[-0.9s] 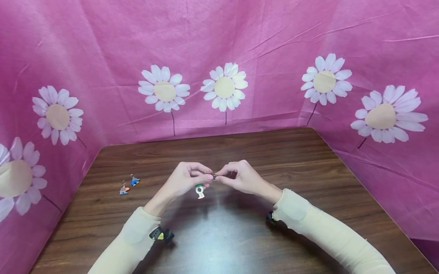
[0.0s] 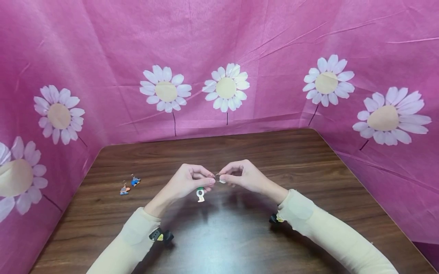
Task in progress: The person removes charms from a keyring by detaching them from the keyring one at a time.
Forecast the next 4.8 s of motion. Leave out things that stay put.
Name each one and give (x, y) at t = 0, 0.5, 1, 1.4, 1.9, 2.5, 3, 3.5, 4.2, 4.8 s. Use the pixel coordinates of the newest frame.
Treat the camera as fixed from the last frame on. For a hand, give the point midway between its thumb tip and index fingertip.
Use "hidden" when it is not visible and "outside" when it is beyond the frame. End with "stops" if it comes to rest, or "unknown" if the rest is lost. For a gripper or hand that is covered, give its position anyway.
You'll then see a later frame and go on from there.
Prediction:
green and white figure charm: (200, 194) (192, 189) (183, 194) (176, 195) (169, 195) (162, 194) (156, 194) (155, 192) stops
keyring with silver key: (221, 179) (229, 175) (242, 176) (245, 176) (248, 178) (254, 181) (257, 175) (257, 174) (257, 172) (256, 171)
left hand: (218, 182) (208, 178) (193, 184) (184, 184) (175, 183) (166, 182) (161, 181) stops
right hand: (224, 179) (234, 173) (244, 175) (247, 172) (249, 171) (257, 174) (262, 170) (261, 169) stops

